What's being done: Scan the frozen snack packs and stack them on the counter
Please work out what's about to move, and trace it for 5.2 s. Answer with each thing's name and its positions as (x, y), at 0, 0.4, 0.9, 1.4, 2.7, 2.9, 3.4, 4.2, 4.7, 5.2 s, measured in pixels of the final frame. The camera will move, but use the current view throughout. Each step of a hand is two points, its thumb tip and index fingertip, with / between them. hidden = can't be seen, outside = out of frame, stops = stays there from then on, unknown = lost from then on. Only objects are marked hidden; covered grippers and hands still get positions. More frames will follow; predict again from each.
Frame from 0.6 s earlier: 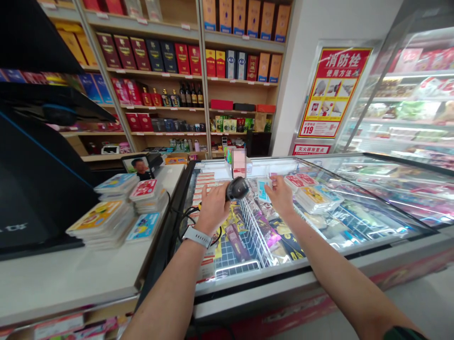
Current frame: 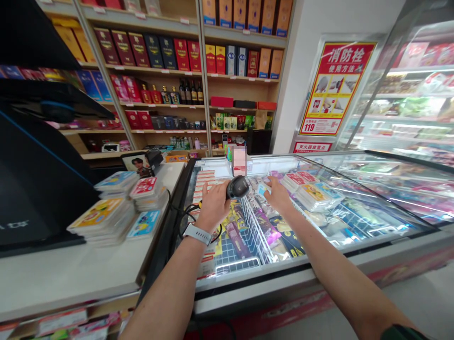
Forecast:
blue-label snack pack: (263, 191) (264, 193) (264, 189) (265, 171) (262, 172) (262, 172) (261, 172) (287, 182) (281, 186) (279, 187)
right hand: (268, 192)/(268, 178) (272, 193)/(274, 191) (273, 190)/(271, 188) (273, 177)/(274, 175) (271, 178)/(272, 175) (271, 178)/(272, 175) (271, 178)/(271, 175) (286, 190)/(283, 186) (281, 192)/(281, 190) (282, 194)/(279, 192)

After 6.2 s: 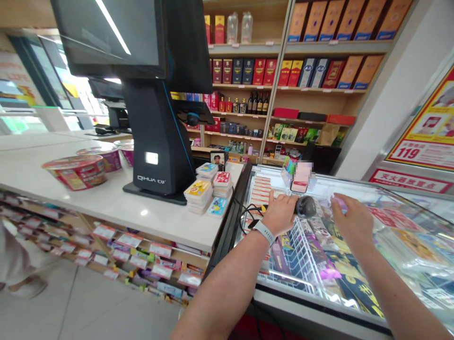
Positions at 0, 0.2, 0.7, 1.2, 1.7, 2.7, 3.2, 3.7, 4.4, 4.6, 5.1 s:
blue-label snack pack: (218, 205) (218, 205) (218, 205) (217, 207) (216, 213) (208, 235) (207, 238) (206, 229) (205, 223) (218, 210) (278, 192)
right hand: (334, 200)/(332, 195) (327, 197)/(325, 191) (264, 190)/(263, 182) (215, 214)/(218, 203) (214, 225)/(212, 211) (217, 238)/(206, 236) (216, 238)/(200, 233) (211, 226)/(208, 223) (216, 221)/(215, 218) (229, 213)/(228, 208) (288, 206)/(291, 199)

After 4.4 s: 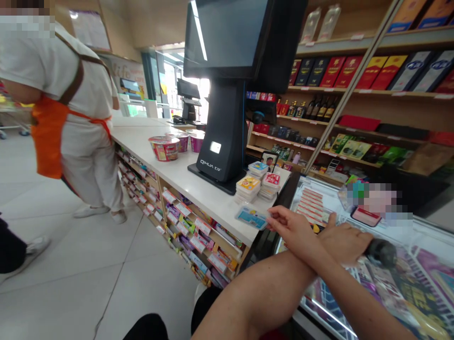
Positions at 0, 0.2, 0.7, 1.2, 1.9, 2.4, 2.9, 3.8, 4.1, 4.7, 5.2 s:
black barcode scanner: (382, 252) (381, 252) (380, 250) (378, 249) (381, 242) (383, 240) stops
blue-label snack pack: (252, 217) (269, 210) (350, 213) (404, 227) outside (448, 245) (445, 247) (442, 248) (440, 248) stops
right hand: (268, 219)/(266, 216) (285, 217)/(283, 212) (363, 234)/(366, 228) (429, 251)/(427, 245) outside outside outside outside outside outside outside

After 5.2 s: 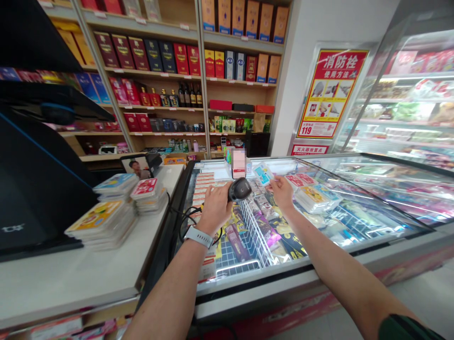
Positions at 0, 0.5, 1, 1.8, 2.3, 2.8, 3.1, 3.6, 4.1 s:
blue-label snack pack: (263, 175) (263, 175) (262, 175) (276, 176) (282, 186) stops
right hand: (270, 180)/(272, 178) (270, 179)/(271, 178) (269, 180)/(270, 178) (281, 178)/(282, 177) (288, 188)/(287, 185) (285, 194)/(285, 195) (284, 194)/(284, 195) (282, 194)/(284, 194) (278, 193)/(280, 191)

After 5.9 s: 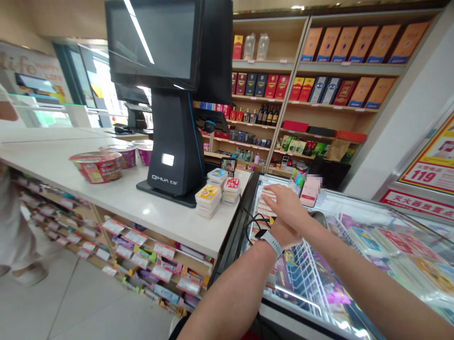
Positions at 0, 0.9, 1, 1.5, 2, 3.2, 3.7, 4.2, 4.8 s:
blue-label snack pack: (218, 174) (215, 175) (216, 176) (221, 176) (223, 176) (249, 179) (294, 187) (346, 206) (335, 227)
right hand: (263, 195)/(263, 190) (215, 180)/(218, 174) (216, 182)/(220, 179) (226, 184)/(226, 183) (237, 184)/(232, 176) (259, 186)/(256, 178) (308, 200)/(311, 191) (355, 218)/(360, 213) (346, 226)/(350, 220)

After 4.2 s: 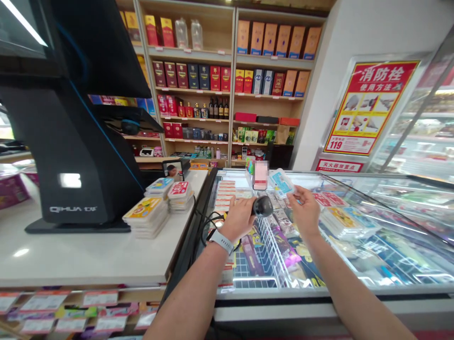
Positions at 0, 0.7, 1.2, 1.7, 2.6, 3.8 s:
blue-label snack pack: (282, 183) (280, 203) (280, 203) (279, 203) (279, 197) (284, 189)
right hand: (288, 193)/(292, 186) (286, 200)/(289, 193) (281, 203)/(282, 198) (282, 209)/(282, 205) (288, 201)/(287, 196) (293, 194)/(294, 189)

